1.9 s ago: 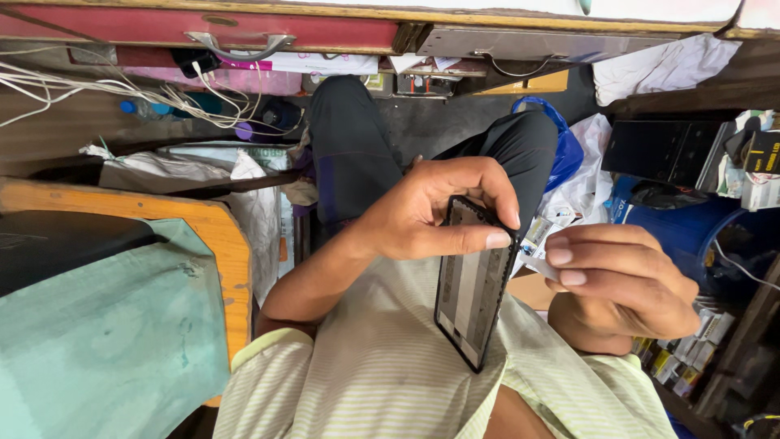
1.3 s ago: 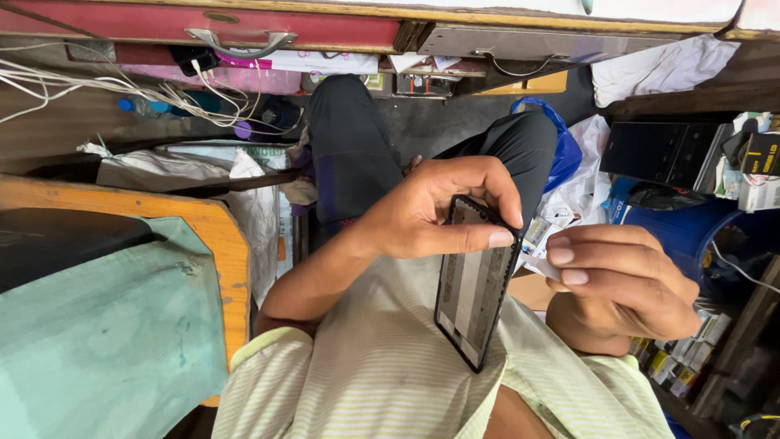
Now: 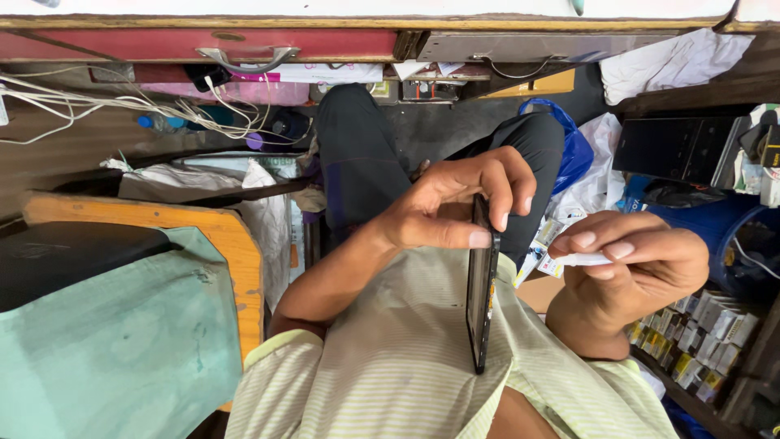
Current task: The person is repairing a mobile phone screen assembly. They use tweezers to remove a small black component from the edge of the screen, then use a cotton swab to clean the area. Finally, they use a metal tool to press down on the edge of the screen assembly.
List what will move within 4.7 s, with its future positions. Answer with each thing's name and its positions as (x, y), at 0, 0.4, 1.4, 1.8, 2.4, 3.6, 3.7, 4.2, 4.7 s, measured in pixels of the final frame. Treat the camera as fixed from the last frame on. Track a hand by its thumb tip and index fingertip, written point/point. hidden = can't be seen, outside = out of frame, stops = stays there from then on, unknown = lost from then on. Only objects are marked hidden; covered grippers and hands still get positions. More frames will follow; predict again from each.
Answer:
small white folded paper swab: (583, 259) (582, 259) (576, 249) (564, 251) (566, 252) (561, 260) (564, 260) (562, 262) (599, 261)
left hand: (481, 245)/(486, 231) (481, 247)/(485, 232) (520, 235)/(524, 225) (522, 233)/(526, 223) unknown
right hand: (603, 259)/(623, 244) (601, 257)/(622, 244) (574, 252)/(607, 238) (566, 255)/(593, 245) (565, 250)/(597, 245) (561, 265)/(590, 258) (564, 265)/(593, 258) (569, 268)/(591, 259) (594, 267)/(627, 254)

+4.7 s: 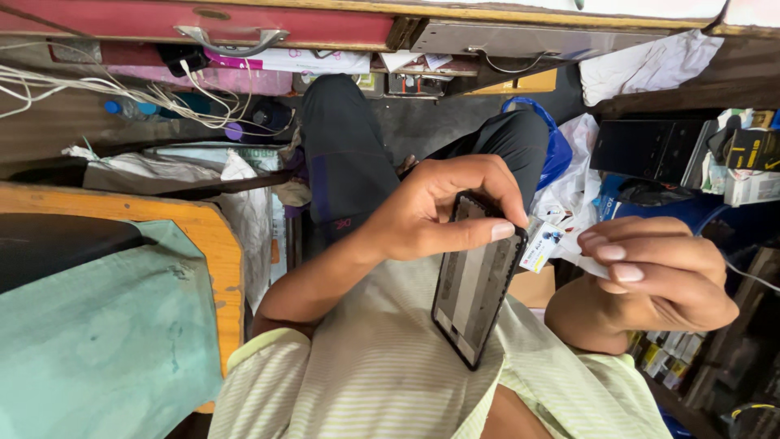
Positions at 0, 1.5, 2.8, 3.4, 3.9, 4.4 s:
black phone screen frame: (478, 282) (477, 284) (457, 286) (441, 268) (415, 236) (420, 268)
small white folded paper swab: (587, 263) (603, 262) (481, 191) (457, 175) (424, 163) (440, 178)
left hand: (502, 234)/(507, 227) (489, 237)/(490, 235) (469, 227)/(478, 216) (446, 207)/(453, 195) (415, 180)/(419, 171) (424, 195)/(430, 190)
right hand: (582, 269)/(614, 257) (634, 272)/(641, 252) (506, 191)/(496, 184) (477, 177)/(472, 172) (601, 15)/(603, 12) unknown

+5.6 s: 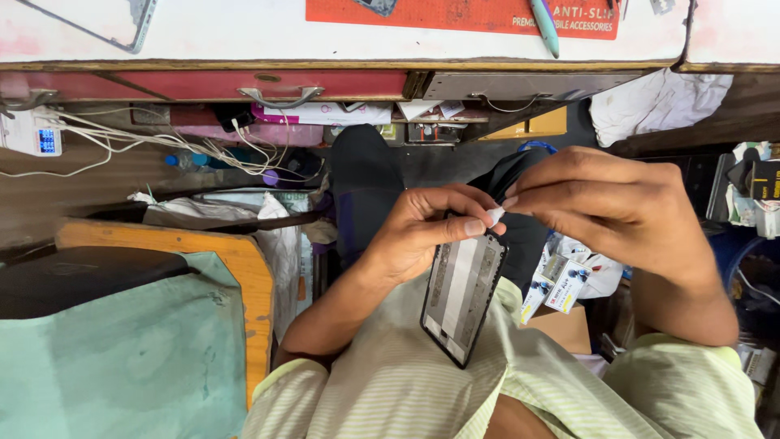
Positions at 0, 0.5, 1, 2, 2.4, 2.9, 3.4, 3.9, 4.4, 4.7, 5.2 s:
black phone screen frame: (463, 293) (462, 292) (455, 287) (443, 284) (445, 294) (453, 291) stops
small white folded paper swab: (495, 215) (495, 215) (485, 217) outside hidden hidden hidden hidden hidden hidden hidden
black metal tweezers: outside outside outside hidden hidden (589, 210) (572, 229) (572, 230) (569, 234) stops
left hand: (474, 225)/(483, 223) (476, 225)/(487, 219) (470, 223)/(477, 220) (448, 228)/(453, 204) (443, 234)/(449, 215) (453, 234)/(460, 220) (460, 237)/(464, 221) stops
right hand: (539, 208)/(524, 199) (530, 216)/(508, 200) (503, 223)/(494, 204) outside (633, 26)/(645, 14) (530, 244)/(538, 230) (508, 254)/(514, 241) (510, 256)/(515, 243) (509, 257)/(516, 246) (508, 262)/(512, 251) (509, 264)/(515, 252)

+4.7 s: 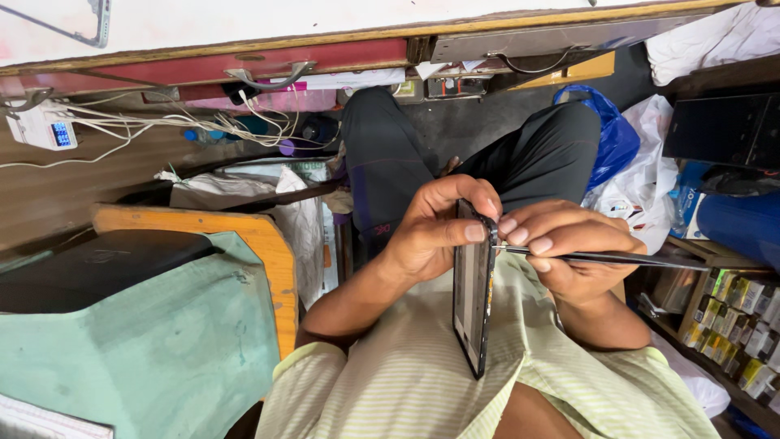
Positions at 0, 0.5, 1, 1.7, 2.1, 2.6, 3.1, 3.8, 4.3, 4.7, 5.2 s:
black metal tweezers: (603, 257) (607, 257) (608, 256) (604, 250) (606, 249) (607, 241) (609, 238) (612, 249) (611, 254) (609, 244) (613, 247)
right hand: (533, 256)/(538, 241) (535, 258)/(542, 243) (537, 254)/(546, 237) (537, 250)/(546, 231) (539, 248)/(549, 231) (540, 239)/(553, 224) (543, 235)/(553, 221) (539, 252)/(548, 238) (539, 256)/(545, 242) (540, 249)/(552, 233) (540, 253)/(549, 237)

